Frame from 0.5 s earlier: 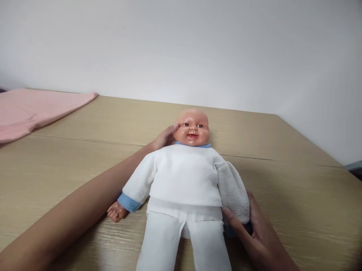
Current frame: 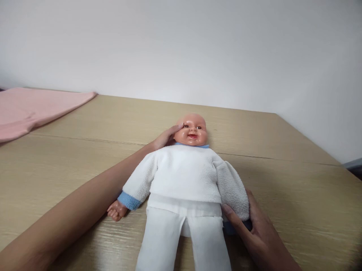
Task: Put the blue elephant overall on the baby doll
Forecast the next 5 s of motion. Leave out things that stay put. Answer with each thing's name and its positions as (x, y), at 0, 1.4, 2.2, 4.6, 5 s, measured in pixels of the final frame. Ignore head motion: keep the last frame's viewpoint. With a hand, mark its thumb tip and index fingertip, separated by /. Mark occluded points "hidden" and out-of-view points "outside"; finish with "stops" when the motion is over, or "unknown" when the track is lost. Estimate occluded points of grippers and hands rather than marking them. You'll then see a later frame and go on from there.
baby doll: (186, 187) (185, 187) (186, 187) (186, 217) (186, 217)
left hand: (182, 122)/(194, 132) (187, 121)/(199, 131) (187, 121)/(199, 132) outside unknown

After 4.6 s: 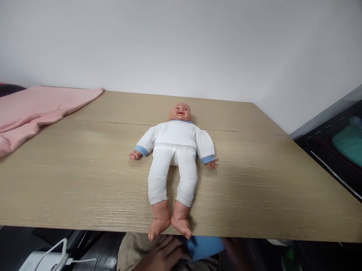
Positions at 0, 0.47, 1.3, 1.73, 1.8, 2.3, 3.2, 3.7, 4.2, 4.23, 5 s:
blue elephant overall: (205, 248) outside (194, 245) (185, 219) (186, 216) (181, 203) (180, 196) (190, 187) (186, 188) (186, 189) (182, 184)
left hand: outside/(201, 266) outside (204, 214)/(194, 205) (182, 207)/(178, 180) (175, 207)/(175, 181) (173, 190)/(176, 177) (158, 192)/(171, 190) (173, 162)/(179, 175) unknown

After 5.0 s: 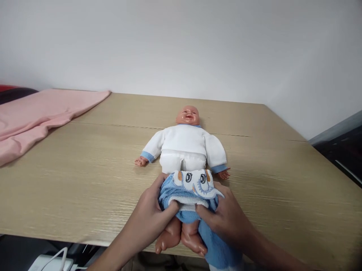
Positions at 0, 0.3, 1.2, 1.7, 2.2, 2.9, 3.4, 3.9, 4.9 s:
blue elephant overall: (192, 199) (193, 189) (182, 223) (183, 216) (190, 192) (194, 195) (197, 193) (197, 185) (202, 192)
left hand: (174, 198)/(178, 182) (178, 188)/(181, 172) (170, 219)/(171, 198) (166, 215)/(167, 194) (168, 191)/(174, 181) (170, 156)/(170, 147) (196, 184)/(195, 167) (197, 180)/(206, 154) (187, 207)/(193, 197)
right hand: (201, 202)/(197, 201) (200, 187)/(197, 185) (188, 222)/(183, 211) (189, 217)/(182, 204) (191, 189)/(188, 188) (206, 191)/(206, 179) (211, 183)/(210, 176) (215, 173)/(212, 172) (225, 183)/(212, 186)

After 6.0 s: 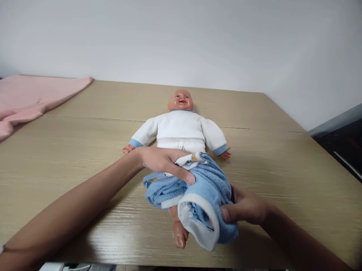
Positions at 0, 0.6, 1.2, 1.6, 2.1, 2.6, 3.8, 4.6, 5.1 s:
blue elephant overall: (195, 192) (194, 183) (196, 181) (197, 179) (197, 180) (197, 182) (204, 206) (208, 212) (208, 210)
left hand: (194, 185)/(197, 185) (204, 170)/(202, 176) (190, 197)/(197, 186) (203, 196)/(205, 190) (202, 186)/(209, 175) (200, 196)/(211, 183) (197, 203)/(201, 192) (194, 206)/(200, 184) (196, 208)/(200, 180)

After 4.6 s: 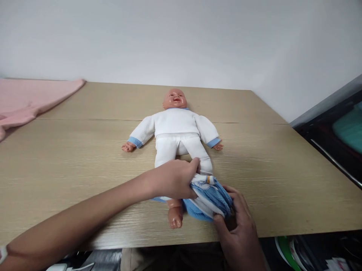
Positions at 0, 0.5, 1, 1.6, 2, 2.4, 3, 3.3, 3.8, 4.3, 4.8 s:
blue elephant overall: (205, 196) (205, 194) (203, 193) (202, 192) (199, 188) (198, 182) (201, 172) (195, 170) (195, 178) (185, 173) (185, 170)
left hand: (193, 192)/(197, 174) (194, 193)/(196, 170) (192, 190)/(197, 169) (194, 190)/(198, 169) (190, 184)/(198, 168) (192, 182)/(203, 172) (193, 182)/(196, 167) (196, 175)/(193, 170) (198, 175)/(191, 161) (168, 177)/(164, 170) (167, 170)/(164, 166)
right hand: (218, 207)/(215, 192) (221, 195)/(218, 190) (214, 192)/(217, 187) (209, 198)/(213, 187) (212, 192)/(213, 184) (211, 190)/(219, 177) (216, 171)/(216, 165) (212, 167)/(210, 161) (213, 171)/(207, 167) (199, 157)/(200, 157) (199, 146)/(200, 149)

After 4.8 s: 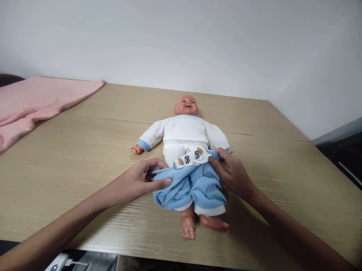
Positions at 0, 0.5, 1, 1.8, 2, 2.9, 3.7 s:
blue elephant overall: (191, 181) (189, 167) (189, 160) stops
left hand: (173, 180)/(170, 173) (168, 141)/(163, 144) (169, 134)/(164, 138) (166, 138)/(168, 143) (166, 137)/(165, 142) (165, 138)/(163, 142) (168, 136)/(169, 139)
right hand: (209, 157)/(209, 160) (203, 145)/(206, 150) (202, 133)/(204, 139) (212, 137)/(204, 138) (210, 139)/(206, 140) (207, 142)/(211, 148) (209, 140)/(206, 139)

